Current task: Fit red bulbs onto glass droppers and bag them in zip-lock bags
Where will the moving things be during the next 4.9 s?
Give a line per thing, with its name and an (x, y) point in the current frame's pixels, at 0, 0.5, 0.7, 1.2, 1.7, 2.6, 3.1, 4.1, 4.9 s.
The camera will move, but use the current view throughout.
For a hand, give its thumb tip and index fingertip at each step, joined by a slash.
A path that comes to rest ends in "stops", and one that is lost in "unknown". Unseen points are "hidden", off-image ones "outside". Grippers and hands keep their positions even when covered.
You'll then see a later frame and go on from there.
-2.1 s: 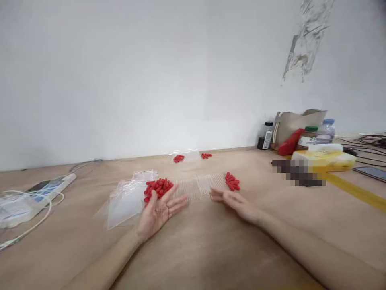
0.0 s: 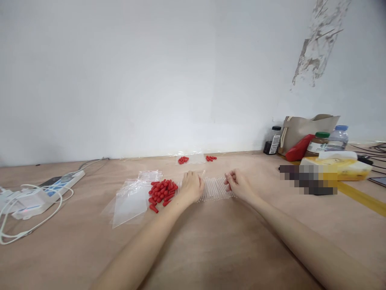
red rubber bulb: (229, 179) (209, 195) (207, 198) (206, 201) (206, 206) (206, 209) (207, 208) (208, 201) (213, 178)
clear glass dropper tube: (202, 176) (193, 200) (194, 200) (196, 202) (197, 207) (198, 209) (199, 209) (196, 204) (207, 196)
left hand: (201, 179)/(200, 181) (185, 203)/(192, 201) (187, 204)/(192, 201) (189, 207)/(195, 203) (188, 210)/(198, 205) (194, 212)/(202, 208) (195, 212)/(202, 207) (191, 209)/(196, 205) (192, 210)/(196, 199)
right hand: (226, 175)/(226, 178) (211, 197)/(206, 198) (209, 201)/(204, 200) (206, 204)/(200, 203) (208, 207)/(202, 209) (206, 212)/(200, 210) (204, 212)/(202, 210) (207, 206)/(206, 202) (211, 183)/(208, 180)

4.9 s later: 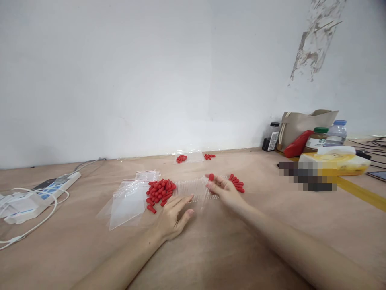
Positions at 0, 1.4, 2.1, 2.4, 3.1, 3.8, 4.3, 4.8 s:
red rubber bulb: (211, 177) (223, 175) stops
clear glass dropper tube: (206, 195) (227, 185) stops
clear glass dropper tube: hidden hidden hidden hidden hidden (204, 187) (202, 195) (199, 194)
left hand: (191, 210)/(194, 199) (204, 182)/(203, 183) (205, 181)/(200, 179) (206, 180)/(202, 179) (207, 183)/(203, 183) (206, 182)/(203, 180) (209, 195)/(203, 197) (209, 207)/(206, 214)
right hand: (209, 182)/(206, 179) (239, 190)/(241, 189) (240, 189)/(242, 189) (240, 189)/(242, 190) (240, 190)/(242, 190) (240, 190)/(242, 188) (240, 190)/(242, 188) (240, 187)/(236, 187)

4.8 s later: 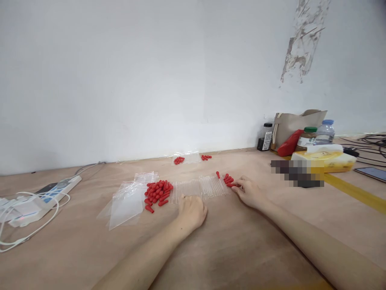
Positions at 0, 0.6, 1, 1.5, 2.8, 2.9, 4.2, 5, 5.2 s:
red rubber bulb: (235, 185) (211, 193) (209, 197) (207, 203) (204, 205) (204, 206) (204, 210) (207, 210) (208, 204)
clear glass dropper tube: (194, 194) (190, 193) (192, 201) (196, 204) (196, 206) stops
left hand: (204, 206)/(201, 212) (182, 199)/(187, 199) (187, 205)/(191, 204) (187, 207)/(194, 204) (192, 209)/(194, 205) (192, 209)/(195, 204) (194, 209)/(196, 212) stops
right hand: (234, 186)/(230, 186) (211, 196)/(208, 194) (208, 201)/(206, 198) (206, 207)/(203, 205) (205, 206)/(202, 205) (205, 206)/(202, 206) (202, 210)/(202, 210) (204, 210)/(205, 211) (204, 207)/(204, 204)

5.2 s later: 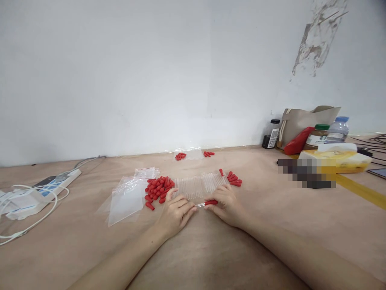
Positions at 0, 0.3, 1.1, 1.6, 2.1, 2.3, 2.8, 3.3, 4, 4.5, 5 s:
red rubber bulb: (211, 202) (210, 193) (223, 169) stops
clear glass dropper tube: (199, 205) (201, 202) (227, 182) stops
red rubber bulb: hidden hidden hidden (238, 181) (238, 181) (238, 181) (239, 180) (212, 195) (210, 203) (212, 208) (208, 208)
clear glass dropper tube: hidden hidden hidden hidden hidden hidden (203, 178) (196, 199) (199, 203) (201, 208) (199, 208)
left hand: (195, 207)/(197, 208) (201, 213)/(200, 207) (196, 209)/(200, 207) (195, 202)/(195, 200) (206, 179)/(200, 180) (205, 179)/(198, 180) (203, 177)/(199, 177) (187, 203)/(194, 200) (191, 205)/(197, 202) (192, 210)/(200, 208) (194, 209)/(199, 207)
right hand: (207, 206)/(207, 202) (209, 195)/(205, 187) (221, 168)/(221, 167) (235, 181)/(237, 183) (237, 184)/(239, 185) (237, 184)/(239, 186) (240, 181)/(242, 181) (215, 199)/(209, 199) (209, 206)/(205, 205) (210, 211)/(207, 210) (204, 211)/(202, 209)

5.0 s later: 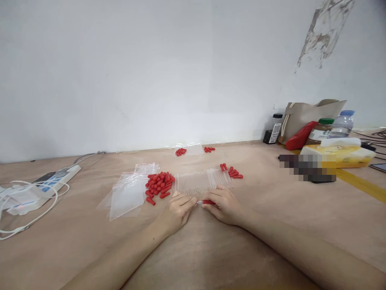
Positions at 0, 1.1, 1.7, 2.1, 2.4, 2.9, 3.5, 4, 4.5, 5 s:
red rubber bulb: (208, 202) (227, 158) (223, 163) stops
clear glass dropper tube: (199, 202) (228, 173) (228, 176) stops
red rubber bulb: hidden hidden hidden (236, 173) (236, 173) (238, 174) (238, 170) (207, 192) (206, 194) (207, 196)
clear glass dropper tube: hidden hidden hidden hidden hidden hidden (200, 172) (194, 193) (195, 195) (197, 196)
left hand: (194, 204)/(199, 202) (196, 203)/(200, 200) (196, 204)/(199, 202) (197, 190)/(196, 192) (213, 174)/(204, 177) (211, 174)/(204, 175) (199, 175)/(198, 177) (190, 197)/(193, 196) (190, 197)/(195, 195) (193, 197)/(198, 197)
right hand: (205, 205)/(203, 204) (224, 161)/(224, 160) (225, 161)/(227, 160) (239, 175)/(240, 175) (239, 177)/(240, 175) (238, 177)/(237, 176) (238, 171)/(235, 167) (207, 196)/(205, 194) (206, 198)/(202, 195) (207, 198)/(202, 199)

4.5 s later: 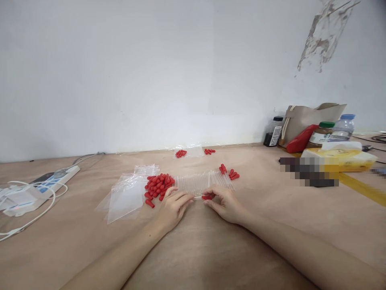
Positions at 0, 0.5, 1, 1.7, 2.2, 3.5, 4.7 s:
red rubber bulb: (207, 197) (208, 199) (208, 202) (213, 199) (213, 199) (231, 161) (230, 169)
clear glass dropper tube: (196, 197) (198, 199) (199, 201) (201, 200) (201, 201) (233, 177) (233, 181)
left hand: (191, 200)/(195, 198) (194, 200)/(198, 200) (192, 200)/(199, 200) (197, 200)/(201, 196) (195, 203)/(195, 203) (197, 204)/(200, 201) (197, 205)/(200, 204)
right hand: (207, 201)/(203, 198) (207, 201)/(202, 202) (207, 205)/(203, 203) (210, 202)/(209, 200) (209, 202)/(208, 201) (227, 163)/(228, 162) (234, 173)/(234, 171)

